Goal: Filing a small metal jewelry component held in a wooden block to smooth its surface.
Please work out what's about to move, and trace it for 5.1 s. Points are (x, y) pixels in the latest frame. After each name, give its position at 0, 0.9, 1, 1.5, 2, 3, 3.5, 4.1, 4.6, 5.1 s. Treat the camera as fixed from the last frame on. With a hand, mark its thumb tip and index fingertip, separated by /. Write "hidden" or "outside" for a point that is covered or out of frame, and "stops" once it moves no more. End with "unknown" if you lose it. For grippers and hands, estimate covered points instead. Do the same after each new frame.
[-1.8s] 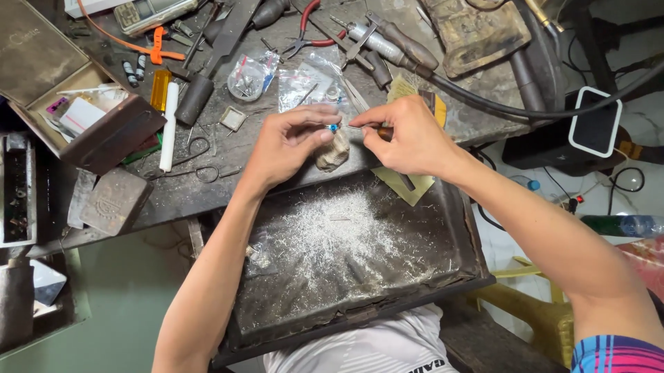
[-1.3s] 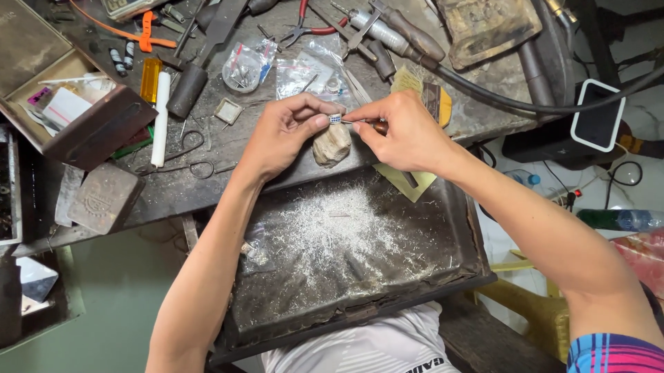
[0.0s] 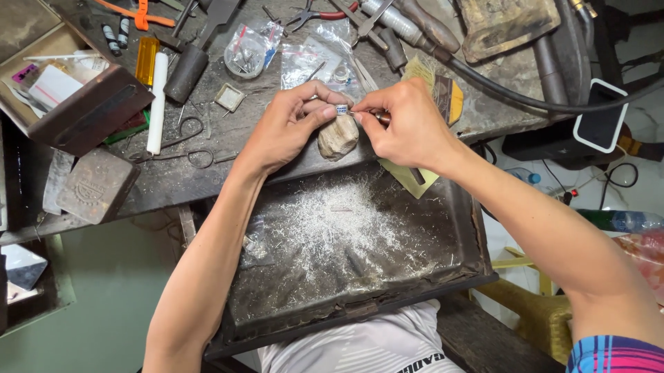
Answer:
right hand: (361, 113)/(351, 116) (358, 110)/(353, 114) (362, 117)/(350, 123) (360, 113)/(356, 128) (362, 109)/(347, 110) (360, 109)/(347, 112) (361, 112)/(359, 119) (369, 110)/(378, 135) (358, 111)/(357, 125) (364, 111)/(351, 111)

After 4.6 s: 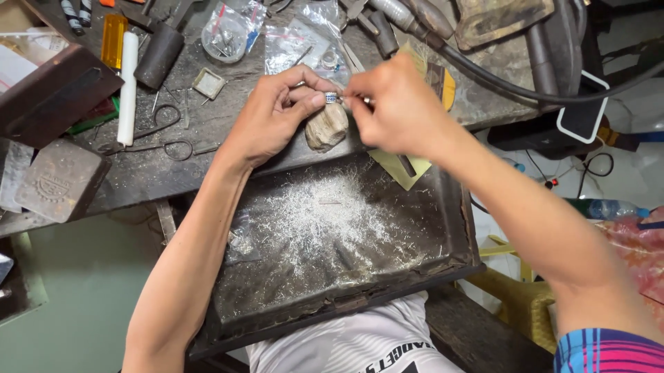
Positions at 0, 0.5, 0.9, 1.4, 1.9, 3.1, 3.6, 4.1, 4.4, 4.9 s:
right hand: (349, 99)/(347, 114) (354, 99)/(341, 99) (352, 102)/(338, 101) (349, 100)/(337, 101) (350, 100)/(338, 99) (344, 95)/(345, 101) (352, 101)/(367, 121) (350, 101)/(338, 100) stops

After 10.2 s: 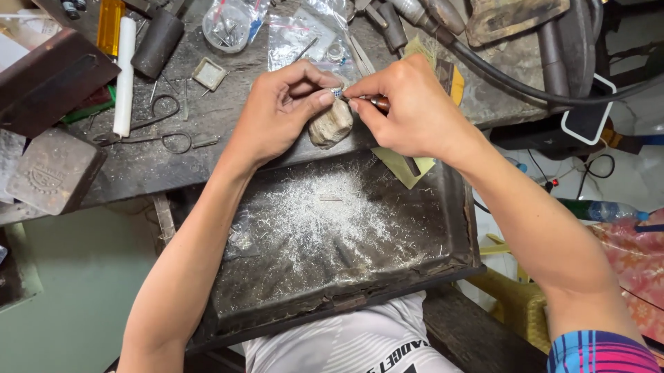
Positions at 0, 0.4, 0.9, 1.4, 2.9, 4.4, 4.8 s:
small wooden-handled metal hand tool: (376, 100) (375, 101) (377, 102) (371, 101) (368, 89) (376, 98) (376, 90)
right hand: (352, 100)/(343, 98) (352, 100)/(341, 99) (352, 100)/(341, 103) (353, 98)/(348, 108) (354, 92)/(357, 102) (351, 98)/(347, 101) (347, 91)/(350, 99)

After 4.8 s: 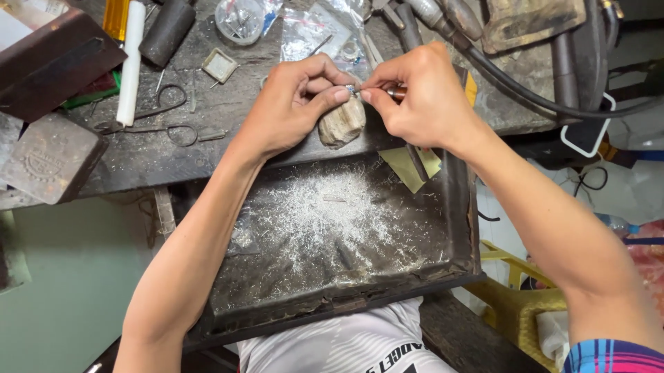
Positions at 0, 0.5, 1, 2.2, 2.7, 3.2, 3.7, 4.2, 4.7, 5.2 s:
small wooden-handled metal hand tool: (392, 91) (390, 79) (390, 88) (393, 98) (383, 96) (384, 93) (387, 92) (388, 101) (394, 104) (393, 106)
left hand: (350, 92)/(345, 92) (353, 92)/(344, 93) (352, 93)/(345, 93) (348, 97)/(346, 92) (350, 97)/(342, 94) (350, 98)/(342, 96) (347, 96)/(347, 93) (352, 105)/(361, 61) (350, 96)/(361, 66) (346, 100)/(337, 103)
right hand: (362, 91)/(364, 99) (362, 85)/(364, 89) (364, 91)/(364, 101) (366, 94)/(357, 92) (374, 90)/(398, 115) (372, 91)/(384, 112) (367, 93)/(368, 104) (368, 98)/(353, 89) (370, 102)/(362, 97) (372, 103)/(363, 103)

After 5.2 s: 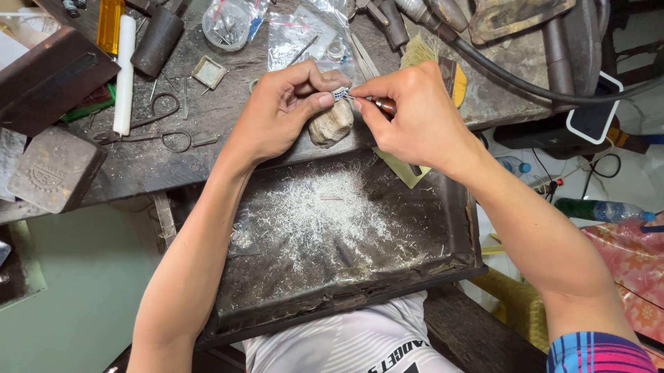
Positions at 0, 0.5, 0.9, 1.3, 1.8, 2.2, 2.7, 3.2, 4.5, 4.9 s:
right hand: (357, 101)/(349, 102) (356, 100)/(348, 101) (356, 96)/(358, 109) (359, 95)/(364, 115) (361, 94)/(365, 109) (357, 94)/(349, 96) (357, 94)/(352, 100) (363, 94)/(367, 111) (355, 92)/(348, 99) (358, 93)/(360, 106)

